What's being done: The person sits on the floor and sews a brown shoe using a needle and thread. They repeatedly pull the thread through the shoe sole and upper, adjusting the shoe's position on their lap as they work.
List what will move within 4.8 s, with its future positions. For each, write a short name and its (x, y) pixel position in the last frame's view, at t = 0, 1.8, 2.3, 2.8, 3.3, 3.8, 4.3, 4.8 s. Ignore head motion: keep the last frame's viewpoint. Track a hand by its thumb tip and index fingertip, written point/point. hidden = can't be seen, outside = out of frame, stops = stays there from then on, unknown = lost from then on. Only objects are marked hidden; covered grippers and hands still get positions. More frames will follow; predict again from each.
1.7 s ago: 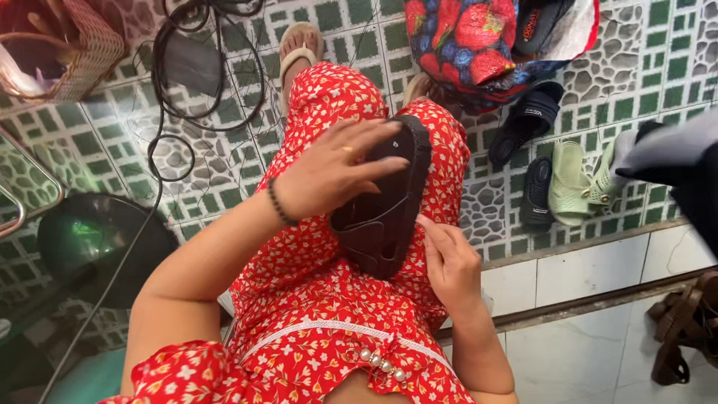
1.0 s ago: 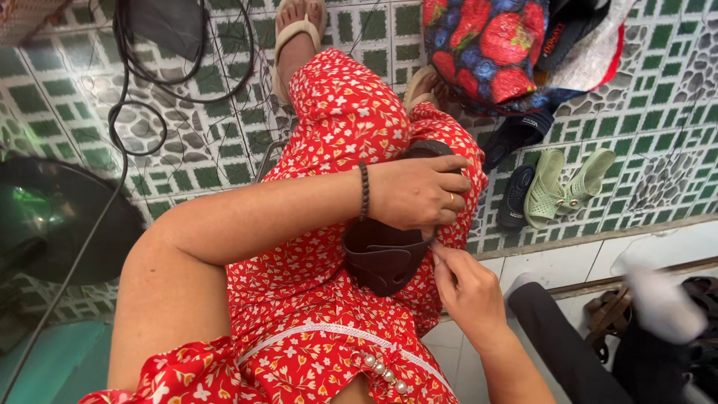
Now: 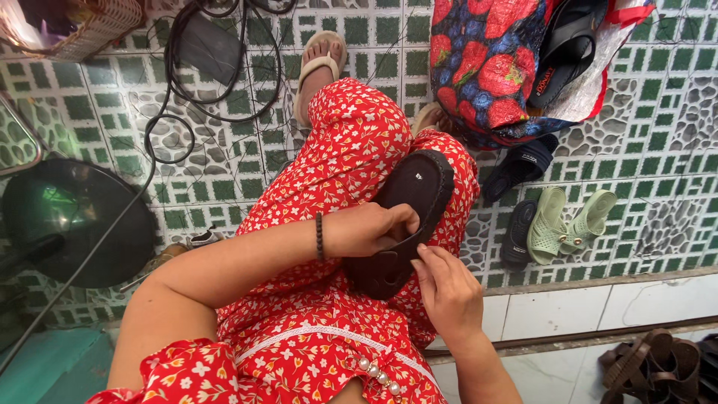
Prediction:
dark brown sandal: (404, 224) (418, 189) (397, 185) (414, 239) (403, 232) (403, 231) (402, 231) (410, 240)
wooden-handled stitching awl: hidden hidden hidden hidden (472, 315) (531, 306) (423, 288) (500, 312)
left hand: (395, 247)/(412, 236) (406, 188)/(435, 185) (385, 167)/(398, 142) (412, 241)/(422, 208) (392, 250)/(392, 225) (392, 251)/(388, 226) (394, 248)/(388, 227) (394, 252)/(391, 260)

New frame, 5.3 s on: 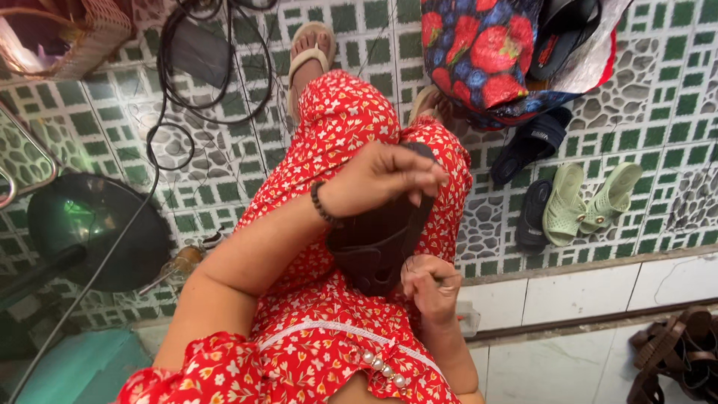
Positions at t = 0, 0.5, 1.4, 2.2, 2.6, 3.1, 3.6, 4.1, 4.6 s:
wooden-handled stitching awl: (432, 281) (491, 305) (421, 259) (450, 277) (465, 285) (444, 254) (525, 293) (434, 260) (433, 253)
thin dark thread: (424, 222) (394, 236) (385, 242) (397, 234) (397, 233) (394, 231) (396, 230) (416, 209) hidden
left hand: (433, 182)/(447, 176) (310, 131)/(301, 111) (367, 214)/(371, 195) (381, 238)/(419, 218) (385, 193)/(395, 165) (356, 169)/(365, 156) (361, 227)/(357, 189) (420, 165)/(432, 158) (400, 205)/(426, 204)
right hand: (413, 274)/(410, 293) (513, 299)/(511, 298) (405, 264)/(416, 249) (483, 287)/(467, 244) (422, 295)/(450, 256) (425, 238)/(440, 221) (517, 268)/(534, 259) (432, 249)/(423, 254) (428, 262)/(422, 243)

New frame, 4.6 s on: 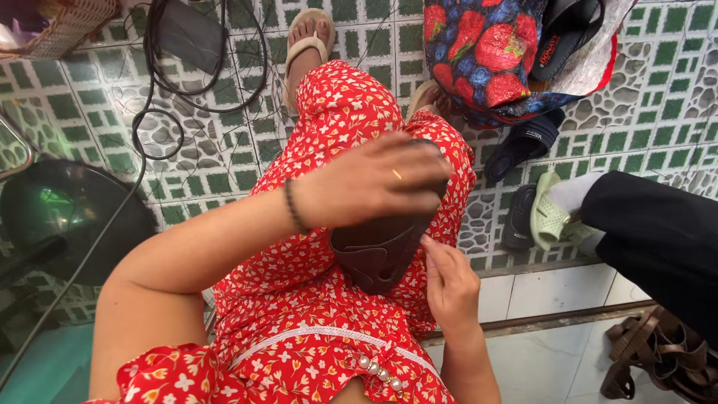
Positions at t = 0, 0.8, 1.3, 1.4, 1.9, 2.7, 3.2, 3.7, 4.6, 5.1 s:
dark brown sandal: (387, 224) (389, 215) (390, 211) (394, 215) (400, 214) (396, 224) (392, 226) (384, 222) (393, 206) (395, 213)
wooden-handled stitching awl: (437, 254) (437, 243) (435, 258) (434, 263) (506, 281) (439, 282) (468, 275) (614, 378) (447, 275) (429, 280)
thin dark thread: hidden hidden (408, 231) (408, 233) (414, 232) hidden hidden (518, 311) hidden hidden
left hand: (409, 207)/(436, 207) (438, 215)/(437, 210) (381, 244)/(393, 247) (397, 228)/(407, 221) (409, 228)/(416, 219) (404, 224)/(428, 222) (402, 216)/(422, 213) (285, 158)/(276, 167) (403, 266)/(395, 267) (383, 236)/(382, 213)
right hand: (431, 262)/(426, 244) (433, 241)/(430, 235) (425, 260)/(429, 241) (422, 261)/(424, 242) (495, 275)/(509, 244) (417, 269)/(428, 255) (441, 258)/(475, 243) (712, 384)/(691, 363) (483, 241)/(473, 254) (480, 260)/(465, 265)

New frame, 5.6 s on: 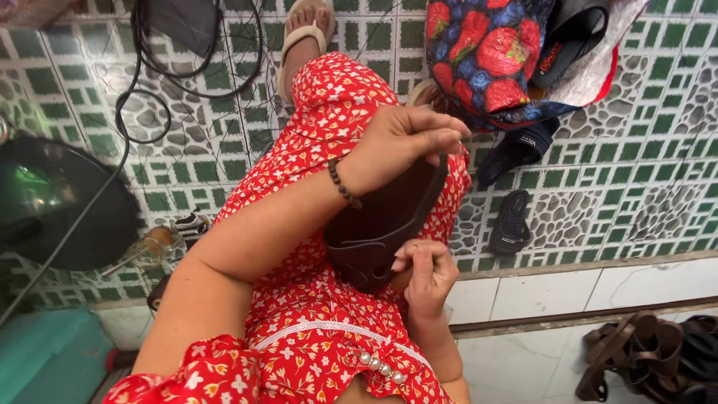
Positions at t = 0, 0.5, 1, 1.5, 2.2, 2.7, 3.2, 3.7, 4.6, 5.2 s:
dark brown sandal: (385, 219) (394, 232) (380, 212) (359, 228) (384, 228) (383, 231) (374, 226) (374, 226) (374, 226) (383, 222)
wooden-handled stitching awl: (406, 275) (411, 262) (416, 250) (420, 269) (470, 299) (463, 276) (598, 353) (443, 288) (419, 252) (433, 245)
thin dark thread: (432, 208) (398, 241) (402, 234) (381, 246) (391, 239) (387, 239) (382, 239) hidden hidden hidden
left hand: (458, 140)/(465, 127) (376, 247)/(386, 220) (391, 265)/(406, 248) (348, 308)/(356, 304) (390, 208)/(396, 199) (394, 230)/(403, 218) (197, 99)/(178, 78) (403, 253)/(419, 251) (413, 231)/(419, 219) (432, 220)/(430, 214)
right hand: (425, 253)/(410, 260) (423, 270)/(420, 252) (413, 256)/(413, 248) (408, 267)/(410, 250) (459, 292)/(465, 257) (447, 262)/(463, 250) (613, 315)/(604, 320) (427, 284)/(418, 277) (421, 263)/(414, 244) (425, 241)/(427, 235)

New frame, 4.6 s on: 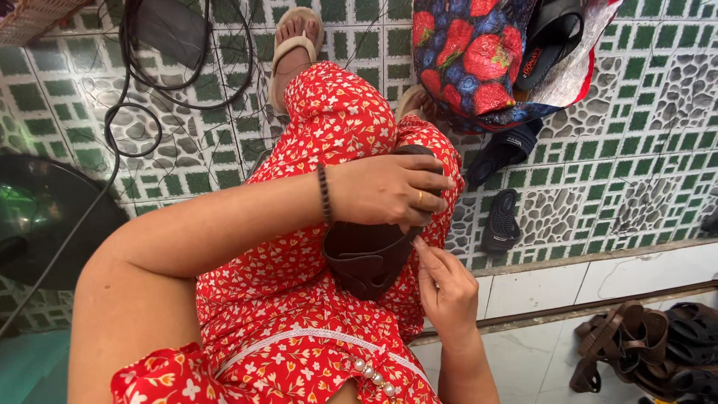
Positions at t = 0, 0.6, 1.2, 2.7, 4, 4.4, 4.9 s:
dark brown sandal: (379, 230) (386, 225) (375, 240) (396, 227) (383, 226) (388, 228) (384, 220)
wooden-handled stitching awl: (424, 254) (436, 246) hidden hidden (605, 373) (446, 287) (412, 273)
thin dark thread: hidden hidden hidden hidden (404, 240) (402, 240) (418, 198)
left hand: (418, 233)/(424, 222) (434, 222)/(432, 216) (383, 255)/(387, 243) (406, 237)/(412, 228) (251, 127)/(257, 99) (389, 254)/(396, 262) (432, 132)/(440, 127)
right hand: (426, 264)/(419, 246) (428, 243)/(430, 237) (422, 261)/(423, 241) (473, 281)/(476, 254) (715, 366)/(687, 348) (427, 274)/(424, 270) (421, 245)/(411, 261)

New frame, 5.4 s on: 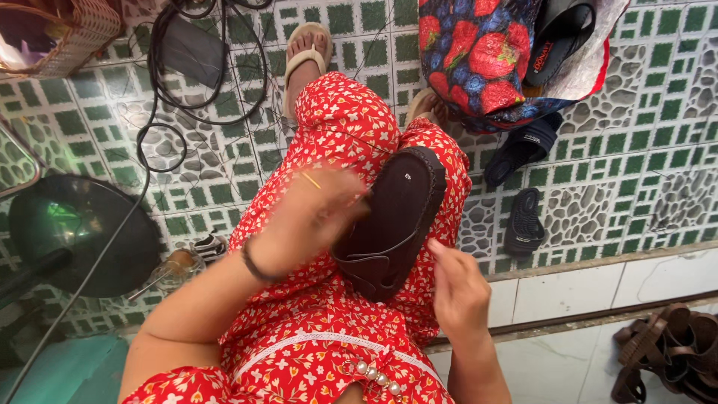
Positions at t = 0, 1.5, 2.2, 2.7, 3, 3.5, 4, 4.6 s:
wooden-handled stitching awl: hidden hidden hidden (610, 340) (444, 264) (418, 271) (426, 256) (435, 236)
thin dark thread: (399, 244) (407, 240) (482, 281) (548, 315) (402, 242) (428, 209) (401, 244) (425, 221)
left hand: (336, 195)/(355, 182) (399, 231)/(411, 220) (408, 229)/(426, 213) (194, 116)/(188, 103) (384, 240)/(377, 234) (430, 175)/(439, 168) (379, 190)/(412, 164) (440, 211)/(451, 199)
right hand: (446, 273)/(443, 256) (488, 266)/(496, 241) (456, 256)/(476, 243) (625, 317)/(614, 313) (433, 254)/(446, 237) (439, 243)/(425, 249) (436, 261)/(431, 242) (435, 240)/(432, 232)

